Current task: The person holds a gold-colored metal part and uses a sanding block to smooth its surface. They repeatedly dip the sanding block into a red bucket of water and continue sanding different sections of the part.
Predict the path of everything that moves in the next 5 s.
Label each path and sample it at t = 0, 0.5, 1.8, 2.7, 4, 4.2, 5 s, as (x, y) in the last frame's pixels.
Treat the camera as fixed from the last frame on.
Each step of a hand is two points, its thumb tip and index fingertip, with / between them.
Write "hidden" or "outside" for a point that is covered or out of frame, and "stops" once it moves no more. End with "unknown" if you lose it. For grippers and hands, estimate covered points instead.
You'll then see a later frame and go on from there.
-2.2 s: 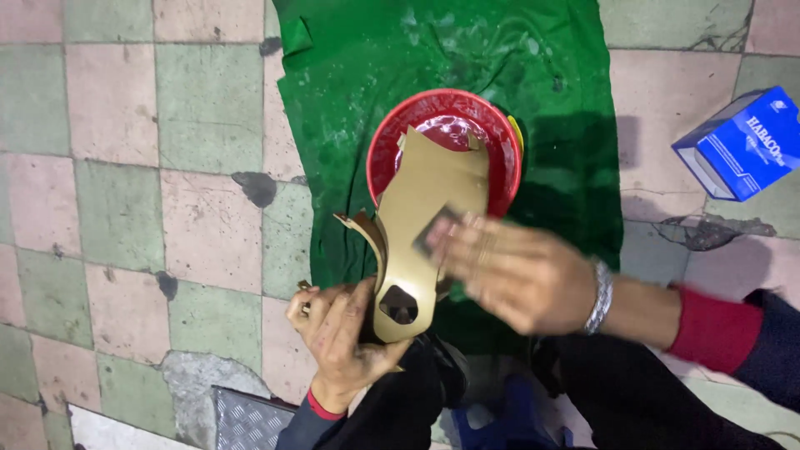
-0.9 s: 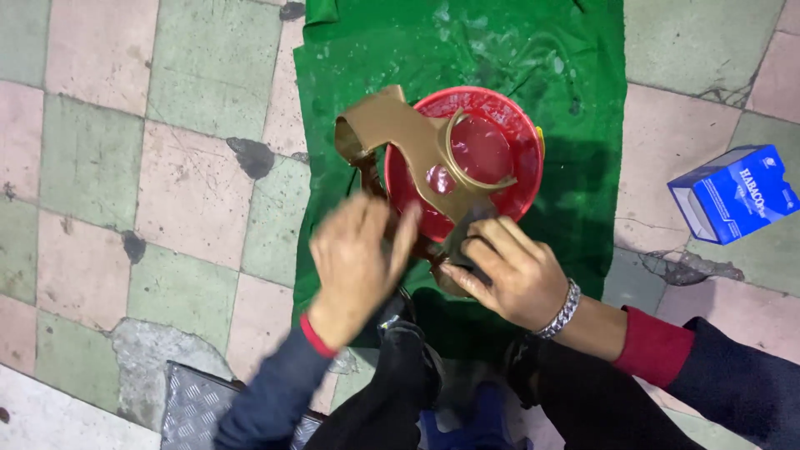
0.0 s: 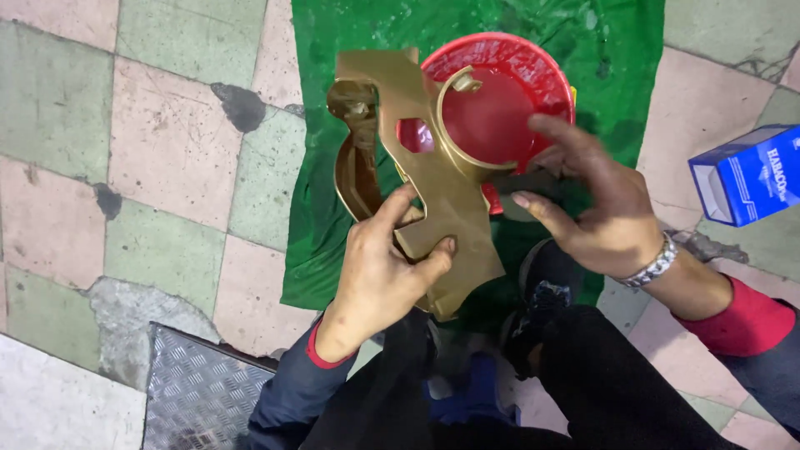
gold-colored molded part: (431, 181) (436, 186) (470, 278) (470, 264) stops
dark gray sanding block: (540, 198) (530, 173) (529, 257) (523, 255) (508, 221) (517, 242) (505, 220)
left hand: (451, 245)/(429, 191) (486, 379)/(450, 175) (461, 444)/(480, 342) (515, 414)/(514, 384) (521, 422)/(519, 382) (518, 418)/(522, 384) (523, 428)/(519, 388)
right hand: (518, 198)/(531, 138) (513, 164)/(531, 153) (513, 254)/(510, 242) (496, 246)/(505, 241) (487, 214)/(487, 213) (492, 226)/(493, 225) (486, 226)/(490, 223)

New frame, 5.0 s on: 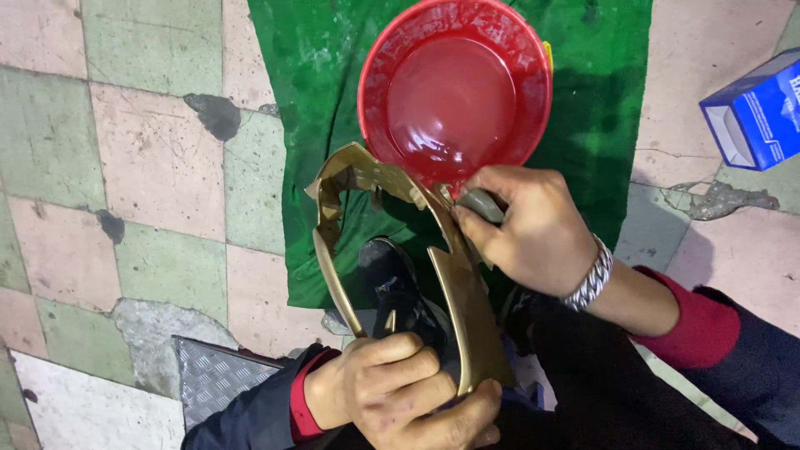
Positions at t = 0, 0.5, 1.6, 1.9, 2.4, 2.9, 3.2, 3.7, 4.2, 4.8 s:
gold-colored molded part: (438, 256) (451, 258) (435, 264) (439, 266) (429, 270) (419, 266) (415, 266) (421, 265) (427, 265) (431, 261)
dark gray sanding block: (480, 205) (478, 197) (494, 221) (494, 224) (496, 224) (494, 229) (497, 231) (465, 220) (494, 225) (466, 187)
left hand: (503, 436)/(499, 391) (505, 429)/(507, 393) (478, 435)/(459, 358) (485, 441)/(470, 375) (475, 435)/(458, 354) (462, 429)/(448, 351) (451, 429)/(442, 352) (463, 427)/(454, 352) (476, 434)/(471, 364) (495, 437)/(492, 381)
right hand: (461, 214)/(465, 210) (460, 205)/(465, 199) (466, 226)/(467, 207) (468, 225)/(471, 221) (457, 223)/(468, 203) (499, 231)/(514, 218) (502, 235)/(502, 190) (464, 235)/(465, 216) (473, 240)/(487, 180) (452, 191)/(458, 184)

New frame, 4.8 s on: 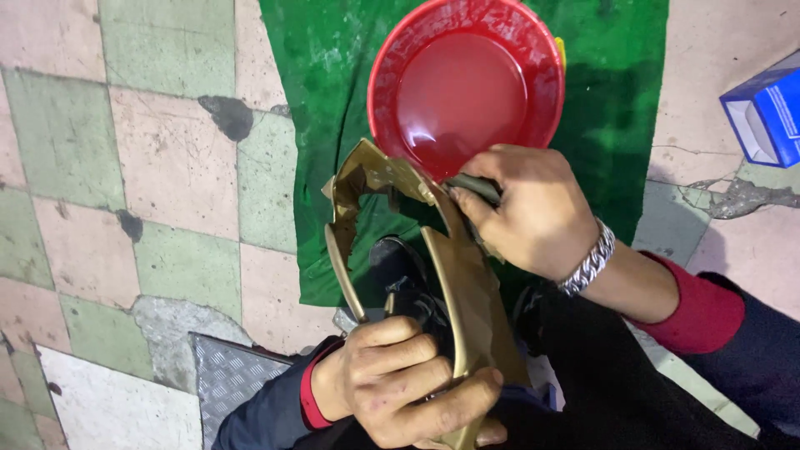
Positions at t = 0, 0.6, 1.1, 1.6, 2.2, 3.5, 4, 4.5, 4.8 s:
gold-colored molded part: (440, 262) (445, 267) (448, 258) (443, 267) (431, 266) (422, 268) (425, 269) (438, 270) (436, 265)
dark gray sanding block: (475, 189) (466, 185) (513, 260) (491, 244) (504, 221) (515, 228) (528, 207) (518, 228) (513, 240)
left hand: (503, 439)/(500, 382) (505, 440)/(499, 380) (507, 426)/(503, 383) (489, 430)/(481, 367) (473, 432)/(462, 348) (460, 418)/(438, 334) (469, 416)/(446, 336) (489, 424)/(477, 360) (483, 433)/(477, 378)
right hand: (462, 193)/(467, 186) (459, 196)/(455, 191) (490, 256)/(485, 240) (491, 246)/(479, 227) (482, 227)/(500, 212) (487, 231)/(520, 219) (491, 219)/(518, 210) (486, 228)/(513, 223) (481, 246)/(508, 247)

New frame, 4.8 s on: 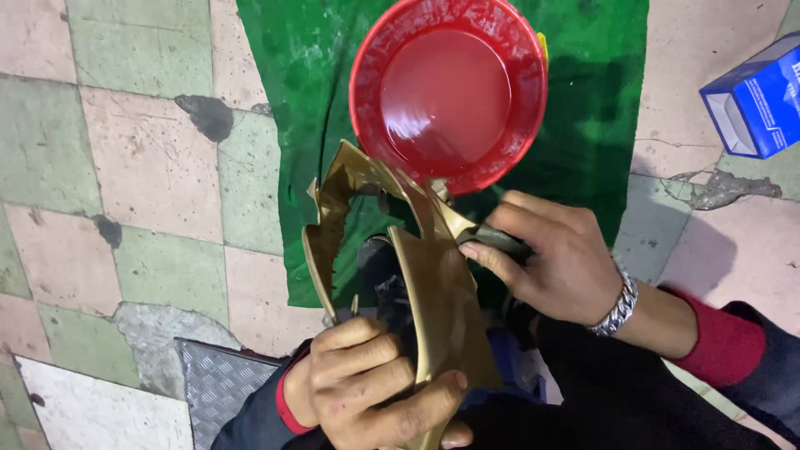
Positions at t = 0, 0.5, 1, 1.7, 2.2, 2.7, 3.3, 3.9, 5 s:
gold-colored molded part: (419, 269) (416, 253) (408, 237) (407, 226) (432, 242) (432, 245) (438, 250) (429, 247) (422, 256)
dark gray sanding block: (498, 240) (505, 251) (475, 216) (439, 175) (460, 181) (464, 192) (453, 172) (492, 249) (492, 225)
left hand: (469, 440)/(462, 383) (348, 444)/(372, 434) (405, 431)/(443, 402) (415, 415)/(445, 399) (416, 390)/(460, 404) (441, 395)/(467, 406) (459, 411)/(475, 410) (427, 401)/(461, 401) (417, 420)/(452, 394)
right hand: (466, 247)/(493, 246) (500, 259)/(492, 236) (450, 225)/(434, 198) (435, 197)/(419, 180) (443, 199)/(450, 193) (451, 207)/(459, 203) (439, 188)/(447, 185) (484, 256)/(493, 240) (455, 251)/(490, 240)

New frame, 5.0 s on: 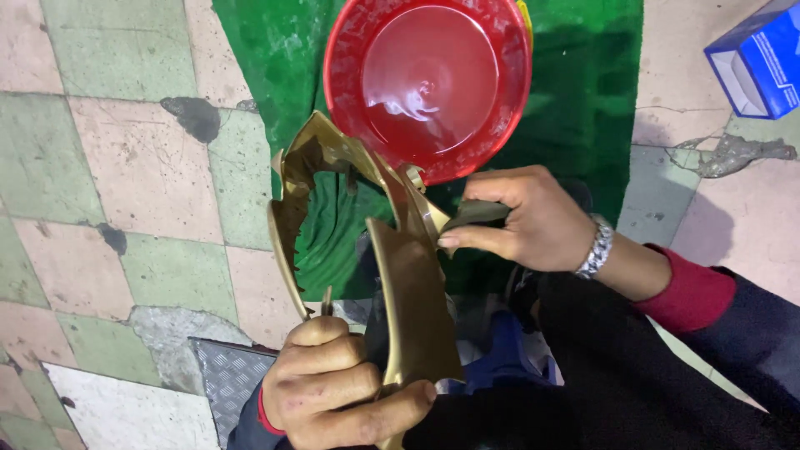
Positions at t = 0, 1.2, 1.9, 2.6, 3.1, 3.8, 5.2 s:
dark gray sanding block: (478, 215) (475, 219) (441, 73) (443, 197) (441, 186) (428, 177) (467, 229)
left hand: (394, 426)/(434, 395) (403, 419)/(437, 394) (379, 437)/(430, 385) (423, 423)/(461, 399) (412, 429)/(457, 394) (392, 443)/(446, 380) (387, 403)/(420, 375)
right hand: (440, 245)/(476, 231) (447, 256)/(481, 232) (450, 75)/(457, 80) (437, 203)/(440, 189) (437, 192)/(440, 187) (423, 189)/(436, 185) (469, 233)/(464, 224)

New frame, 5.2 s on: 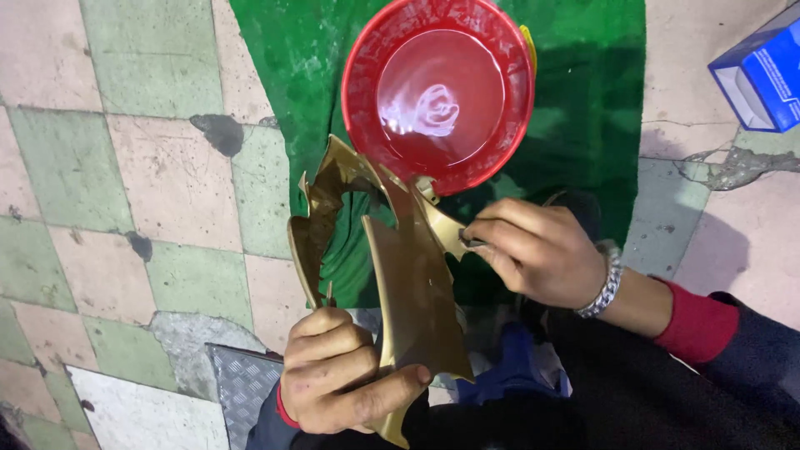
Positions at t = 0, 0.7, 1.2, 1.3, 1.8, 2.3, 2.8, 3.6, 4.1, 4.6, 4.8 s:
gold-colored molded part: (400, 262) (385, 264) (388, 265) (389, 265) (388, 265) (383, 270) (379, 270) (391, 273) (263, 279) (389, 165) (373, 164)
dark gray sanding block: (471, 238) (502, 219) (490, 234) (499, 222) (475, 230) (489, 236) (491, 206) (491, 199) (554, 130) (463, 109) (471, 119)
left hand: (393, 395)/(425, 371) (370, 414)/(408, 336) (382, 370)/(407, 342) (380, 373)/(411, 338) (396, 364)/(409, 334) (376, 399)/(406, 340) (372, 435)/(394, 330) (363, 427)/(414, 353) (325, 391)/(314, 393) (400, 311)/(341, 276) (390, 310)/(356, 274)
right hand: (473, 241)/(468, 233) (469, 223)/(494, 212) (455, 243)/(478, 228) (461, 236)/(482, 223) (443, 237)/(462, 223) (456, 242)/(480, 227) (457, 223)/(479, 205) (463, 218)/(474, 192) (569, 120)/(569, 82) (487, 127)/(472, 126) (460, 102)/(460, 109)

